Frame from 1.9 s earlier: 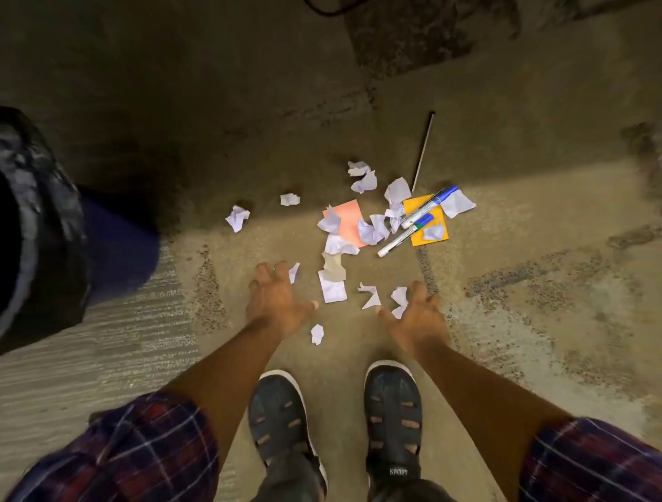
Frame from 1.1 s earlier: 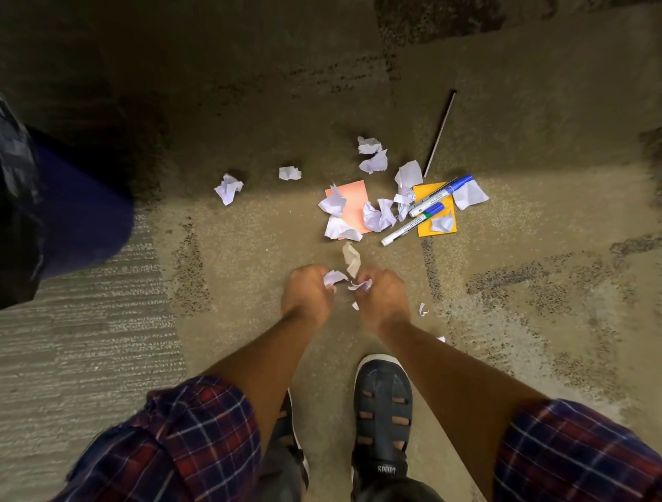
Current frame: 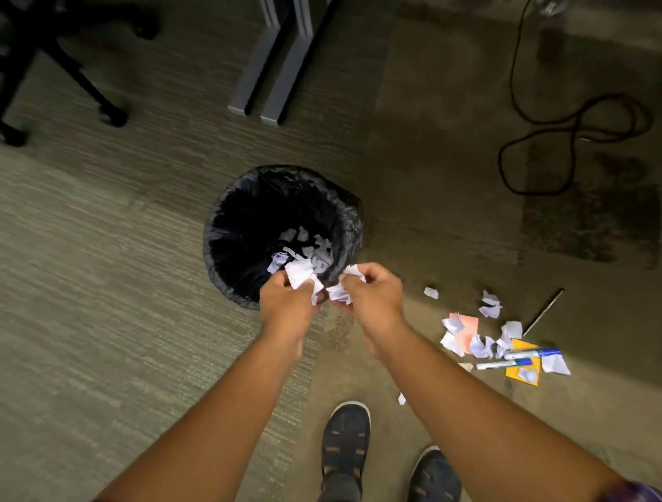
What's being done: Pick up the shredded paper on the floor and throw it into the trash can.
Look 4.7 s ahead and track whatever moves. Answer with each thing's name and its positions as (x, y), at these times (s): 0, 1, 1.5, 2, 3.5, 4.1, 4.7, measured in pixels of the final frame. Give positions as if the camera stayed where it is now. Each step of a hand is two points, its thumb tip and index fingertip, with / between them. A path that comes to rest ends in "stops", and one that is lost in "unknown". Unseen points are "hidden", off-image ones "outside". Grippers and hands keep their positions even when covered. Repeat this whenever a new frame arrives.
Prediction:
small white paper scrap: (401, 398) (401, 398) (401, 398) (405, 396) (392, 346) (288, 273) hidden
small white paper scrap: (501, 463) (501, 463) (501, 463) (496, 464) (430, 354) (313, 270) hidden
left hand: (307, 285)/(310, 274) (329, 258)/(333, 253) (424, 358)/(419, 347) (411, 408)/(409, 387) (398, 344)/(390, 349) (277, 278)/(280, 274) (286, 260)/(289, 256)
right hand: (342, 278)/(343, 274) (406, 277)/(407, 266) (515, 397)/(518, 386) (483, 461)/(501, 453) (435, 348)/(433, 347) (325, 267)/(320, 266) (341, 270)/(343, 275)

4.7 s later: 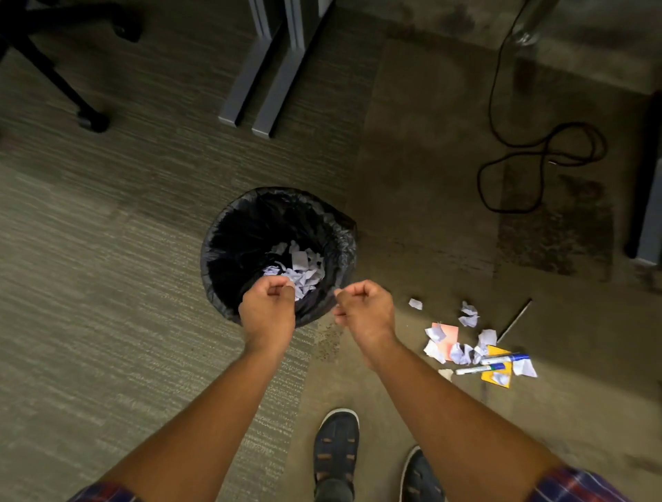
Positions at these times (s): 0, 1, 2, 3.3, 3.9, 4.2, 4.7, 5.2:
crumpled white paper scrap: hidden (387, 297) (414, 318) (276, 291) hidden hidden hidden hidden
pair of white paper scraps: (469, 315) (468, 315) (474, 325) (312, 289) hidden hidden hidden hidden
pair of white paper scraps: (434, 342) (434, 342) (434, 342) (434, 342) (434, 342) (434, 342) (441, 343) (445, 357)
left hand: (289, 285)/(292, 282) (393, 309)/(393, 288) (420, 317)/(422, 316) (275, 290)/(269, 292) (361, 296)/(353, 278) (416, 342)/(406, 320) (444, 360)/(440, 317) (439, 353)/(443, 328)
right hand: (341, 295)/(343, 300) (467, 324)/(472, 302) (475, 325)/(473, 321) (322, 282)/(319, 274) (391, 316)/(390, 301) (456, 360)/(462, 344) (456, 359)/(476, 331) (463, 365)/(460, 344)

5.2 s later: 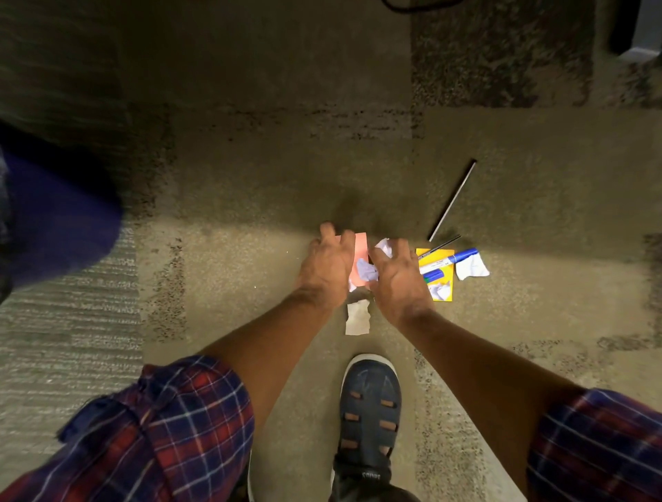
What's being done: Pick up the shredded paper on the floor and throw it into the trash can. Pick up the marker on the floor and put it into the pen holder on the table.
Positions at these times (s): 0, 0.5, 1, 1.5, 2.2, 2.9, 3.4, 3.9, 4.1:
pair of white paper scraps: (352, 284) (318, 262) (250, 277) outside hidden hidden hidden hidden hidden
bunch of crumpled white paper: (374, 264) (369, 270) (335, 269) outside outside hidden hidden hidden hidden
pink sticky note: (359, 256) (336, 261) stops
left hand: (341, 280)/(341, 240) (318, 264)/(312, 239) (255, 276)/(248, 263) outside outside (224, 241)/(203, 207) (371, 325)/(340, 313) (369, 317)/(353, 317) (366, 314)/(351, 317)
right hand: (379, 289)/(372, 258) (375, 276)/(371, 269) (323, 278)/(332, 272) outside outside (327, 273)/(346, 241) (444, 304)/(494, 274) (450, 282)/(471, 272) (463, 275)/(469, 272)

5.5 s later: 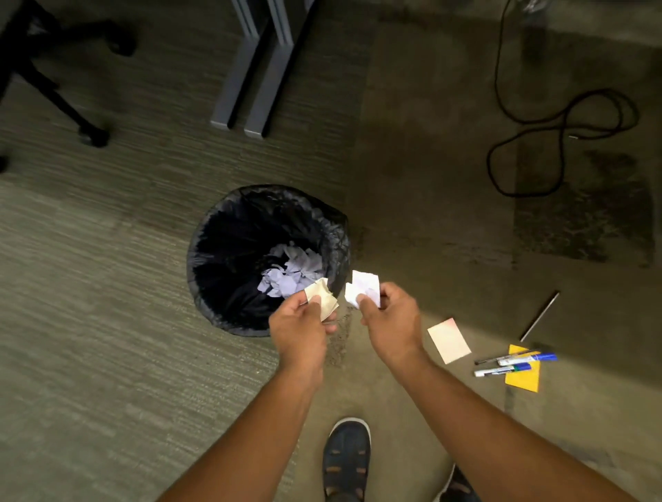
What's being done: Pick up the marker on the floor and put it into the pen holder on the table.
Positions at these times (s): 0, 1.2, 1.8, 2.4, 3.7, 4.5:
white marker with blue cap: (526, 359) (526, 359) (526, 359) (534, 357) outside hidden
white marker with blue cap and green band: (503, 370) (503, 370) (503, 370) (521, 368) outside hidden
left hand: (311, 301)/(316, 292) (343, 287)/(335, 267) (477, 336)/(478, 325) (513, 366)/(508, 366) outside unknown
right hand: (358, 297)/(361, 304) (393, 322)/(403, 305) (524, 379)/(527, 380) (520, 369)/(519, 377) outside unknown

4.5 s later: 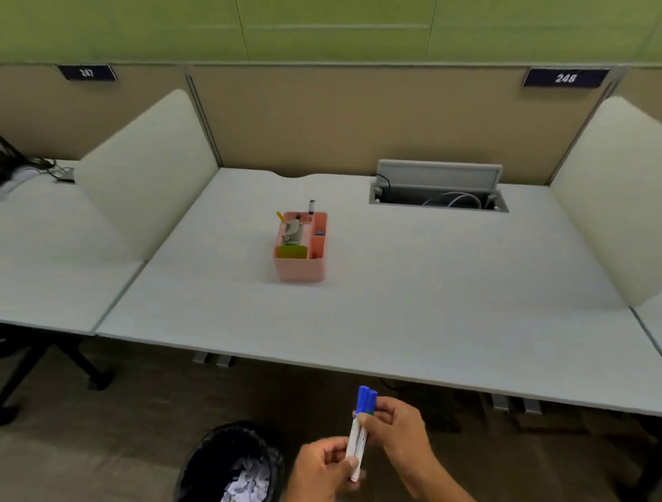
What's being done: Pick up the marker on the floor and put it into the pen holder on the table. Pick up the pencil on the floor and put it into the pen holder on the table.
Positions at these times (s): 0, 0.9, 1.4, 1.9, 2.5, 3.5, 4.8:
white marker with blue cap: (356, 426) (281, 257) (297, 175) (299, 200) (300, 210) stops
white marker with blue cap and green band: (363, 435) (288, 259) (302, 174) (307, 199) (309, 208) stops
left hand: (356, 465)/(359, 450) (281, 244)/(280, 213) (296, 167)/(296, 153) (297, 191)/(298, 185) (293, 203)/(292, 195) (308, 341)/(302, 303) outside/(403, 485)
right hand: (363, 420)/(362, 410) (280, 242)/(282, 232) (298, 161)/(302, 157) (305, 194)/(307, 190) (308, 208)/(312, 197) (328, 349)/(357, 315) outside

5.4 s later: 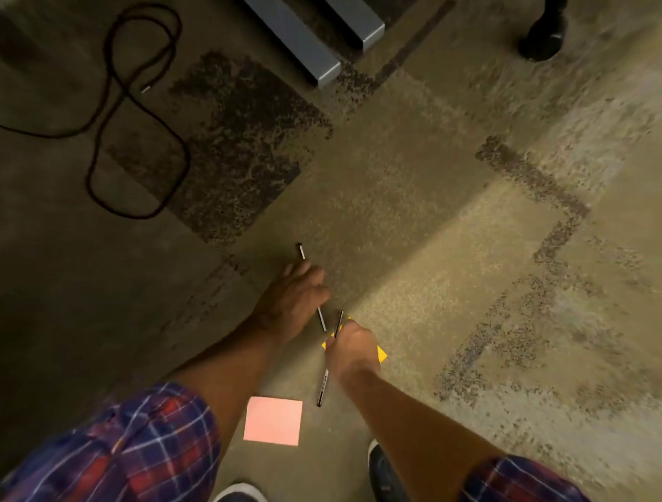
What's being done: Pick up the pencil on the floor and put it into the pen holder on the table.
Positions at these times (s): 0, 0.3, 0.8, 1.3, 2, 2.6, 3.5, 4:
black and silver pencil: (312, 287) (292, 304) (289, 332) (274, 458) hidden hidden hidden hidden
black and silver pencil: (330, 358) (331, 363) (338, 375) (311, 439) hidden hidden hidden hidden
left hand: (316, 302)/(315, 304) (290, 316)/(294, 318) (282, 328)/(286, 326) (295, 414)/(291, 400) unknown
right hand: (334, 336)/(344, 333) (334, 336)/(342, 340) (342, 353)/(346, 354) (321, 400)/(308, 393) unknown

